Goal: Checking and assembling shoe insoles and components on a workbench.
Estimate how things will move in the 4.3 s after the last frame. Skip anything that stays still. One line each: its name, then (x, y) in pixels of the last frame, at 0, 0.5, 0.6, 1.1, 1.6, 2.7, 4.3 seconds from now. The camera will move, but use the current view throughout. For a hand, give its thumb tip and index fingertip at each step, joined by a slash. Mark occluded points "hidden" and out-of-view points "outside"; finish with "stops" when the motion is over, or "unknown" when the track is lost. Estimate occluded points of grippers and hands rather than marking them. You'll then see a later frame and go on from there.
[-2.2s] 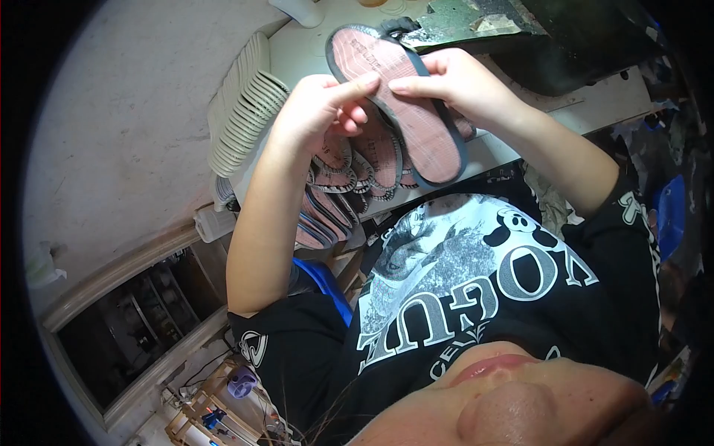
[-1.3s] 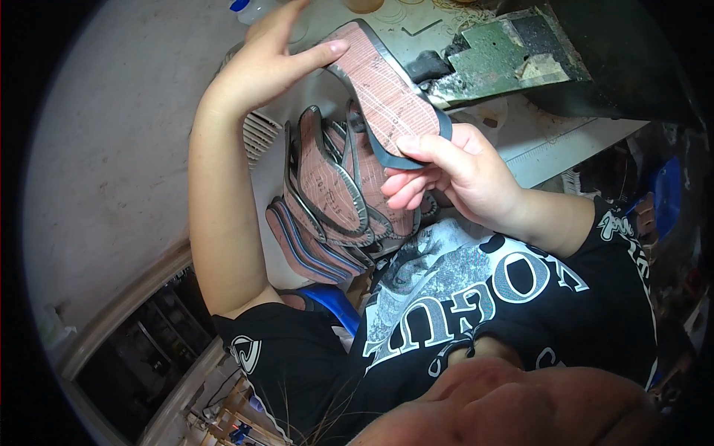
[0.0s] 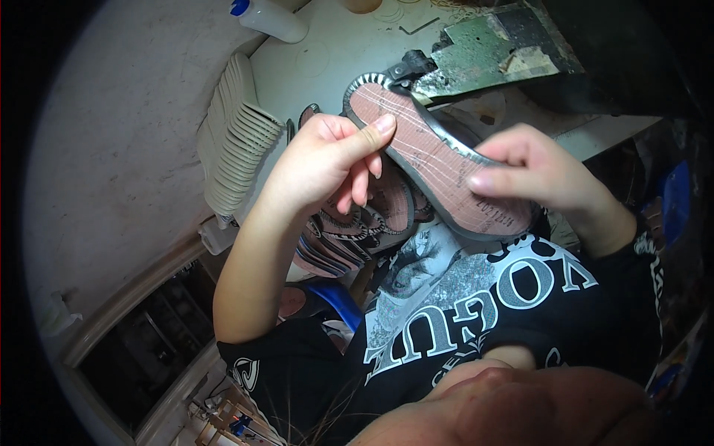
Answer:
pink insole with dark edging: (433, 162) (374, 128) (345, 185) (329, 195) stops
pink insole with dark edging: (312, 259) (312, 259) (312, 259) (295, 266) (382, 261) (385, 147) (342, 141)
left hand: (389, 120)/(371, 172) (291, 82)/(296, 116) (241, 143)/(264, 167) (285, 279)/(278, 281) (351, 353)/(344, 313) (355, 96)/(332, 101) (336, 122)/(311, 128)
right hand: (474, 181)/(458, 187) (395, 154)/(383, 171) (365, 223)/(359, 223) (367, 318)/(366, 295) (376, 348)/(346, 321) (429, 240)/(415, 227) (380, 128)/(368, 150)

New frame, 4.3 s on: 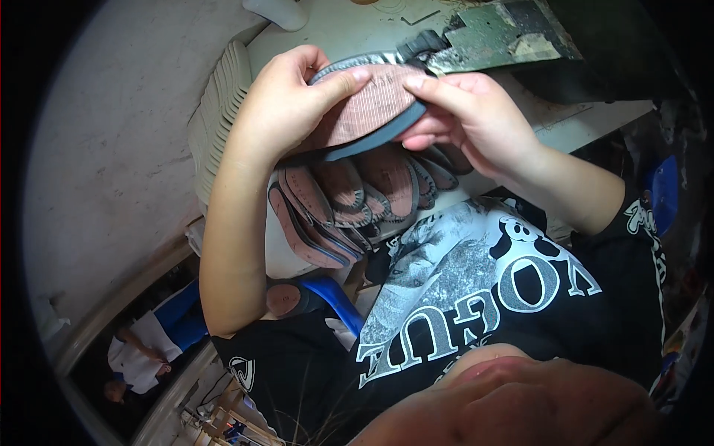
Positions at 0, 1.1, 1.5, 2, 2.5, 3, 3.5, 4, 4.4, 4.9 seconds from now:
pink insole with dark edging: (357, 109) (450, 172) (400, 71) (361, 32) (330, 112) (413, 196) (483, 194) (458, 123) (294, 279) (362, 373)
left hand: (363, 78)/(333, 88) (400, 101)/(369, 130) (352, 19)/(326, 34) (366, 43)/(349, 22) (372, 85)/(351, 88) (411, 117)/(401, 130) (426, 99)/(414, 131) (404, 60)/(378, 106) (254, 165)/(294, 125) (383, 320)/(366, 279)
right hand: (415, 78)/(398, 104) (457, 222)/(452, 227) (424, 120)/(410, 140) (391, 69)/(373, 90) (417, 67)/(395, 92) (456, 95)/(430, 111) (449, 89)/(434, 105) (493, 139)/(479, 148) (406, 301)/(403, 276) (380, 320)/(364, 307)

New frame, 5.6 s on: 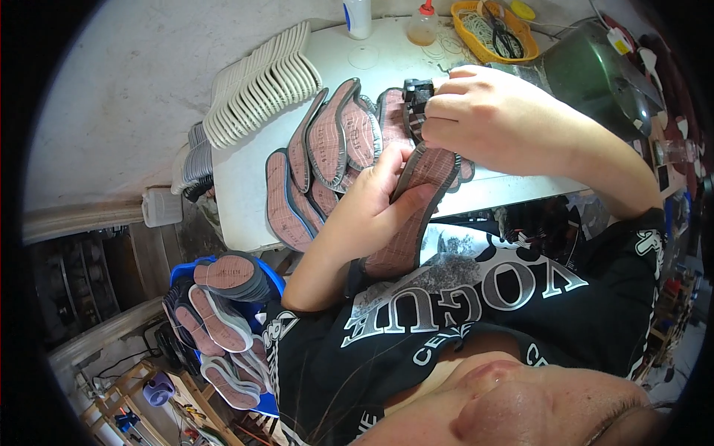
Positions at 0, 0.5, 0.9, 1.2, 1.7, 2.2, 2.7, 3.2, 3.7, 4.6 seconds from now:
pink insole with dark edging: (411, 206) (416, 113) (418, 68) (436, 65) (437, 45) (438, 38) (447, 80) (445, 184) (252, 229) (290, 213)
white glue bottle with blue cap: (357, 16) (357, 16) (357, 16) (357, 16) (357, 16) (357, 16) (357, 16) (357, 16) (357, 16) (315, 84)
left hand: (428, 192)/(424, 160) (418, 122)/(402, 112) (430, 68)/(414, 62) (438, 71)/(426, 61) (439, 46)/(429, 35) (448, 43)/(434, 40) (447, 77)/(434, 80) (446, 183)/(448, 138) (225, 199)/(213, 178) (264, 184)/(250, 159)
right hand: (454, 152)/(444, 136) (457, 136)/(445, 158) (455, 89)/(458, 112) (481, 79)/(481, 85) (452, 64)/(431, 78) (466, 48)/(449, 65) (475, 68)/(466, 76) (487, 154)/(487, 148) (346, 30)/(357, 11) (287, 109)/(235, 100)

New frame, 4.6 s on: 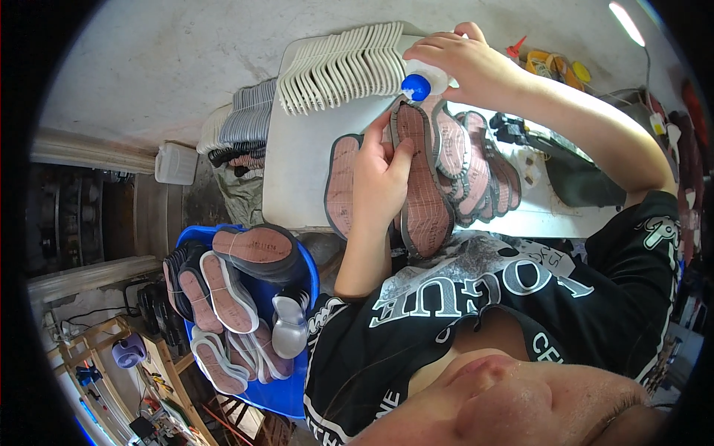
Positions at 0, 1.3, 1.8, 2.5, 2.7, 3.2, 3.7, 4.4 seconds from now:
pink insole with dark edging: (422, 181) (425, 187) (408, 182) (458, 192) (471, 205) (493, 204) (503, 203) (496, 204)
white glue bottle with blue cap: (426, 76) (450, 65) (458, 37) (477, 46) stops
left hand: (408, 144)/(391, 116) (415, 143)/(406, 115) (397, 139)/(386, 114) (443, 133)/(437, 123) (458, 134)/(456, 132) (486, 134)/(481, 135) (499, 137)/(494, 132) (499, 193)/(484, 166)
right hand: (446, 87)/(408, 54) (457, 84)/(446, 50) (455, 37)/(465, 24) (476, 214)/(461, 215) (495, 224)/(478, 231) (522, 224)/(500, 226) (529, 222)/(512, 227) (528, 220)/(512, 224)

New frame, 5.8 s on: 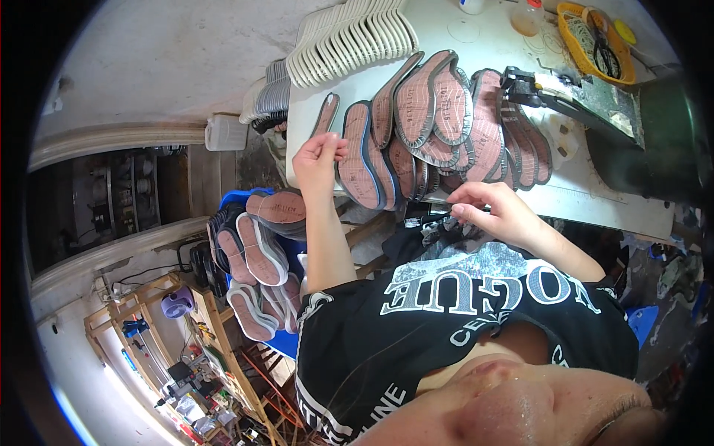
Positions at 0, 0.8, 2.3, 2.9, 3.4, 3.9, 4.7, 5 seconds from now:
pink insole with dark edging: (324, 120) (339, 100) stops
pink insole with dark edging: (358, 156) (336, 162) (515, 83) (513, 77) (505, 74) (491, 74) (512, 102) (513, 93)
left hand: (331, 138)/(336, 136) (360, 170)/(314, 146) (567, 34)/(551, 31) (554, 14)/(536, 20) (547, 32)/(542, 19) (547, 37)/(530, 29) (567, 65)/(543, 73) (566, 54)/(540, 55)
right hand: (460, 212)/(455, 205) (476, 208)/(469, 202) (596, 102)/(574, 92) (580, 75)/(562, 75) (570, 49)/(549, 49) (576, 51)/(556, 60) (568, 76)/(559, 88) (560, 129)/(552, 149)

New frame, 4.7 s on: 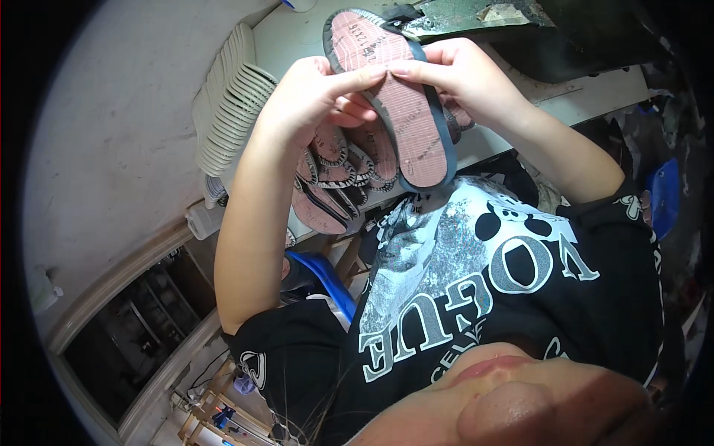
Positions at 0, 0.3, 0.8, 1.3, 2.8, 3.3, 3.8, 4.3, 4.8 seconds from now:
pink insole with dark edging: (396, 98) (388, 78) (376, 26) (359, 16) (363, 44) (262, 230) (301, 216) (284, 216) (284, 216)
pink insole with dark edging: (316, 213) (316, 213) (316, 213) (316, 213) (316, 213) (317, 217) (318, 221) (280, 223) (387, 137)
left hand: (383, 62)/(371, 87) (373, 46)/(353, 69) outside (366, 18)/(352, 8) outside/(322, 15) (231, 208)/(190, 183) (295, 244)/(285, 245) (245, 289)/(240, 286) (336, 152)/(336, 116)
right hand: (397, 71)/(403, 87) (416, 159)/(426, 178) (387, 57)/(380, 85) (382, 20)/(365, 54) (399, 44)/(387, 66) (341, 258)/(337, 252) (328, 246)/(306, 208) (332, 274)/(292, 244) (391, 184)/(362, 195)

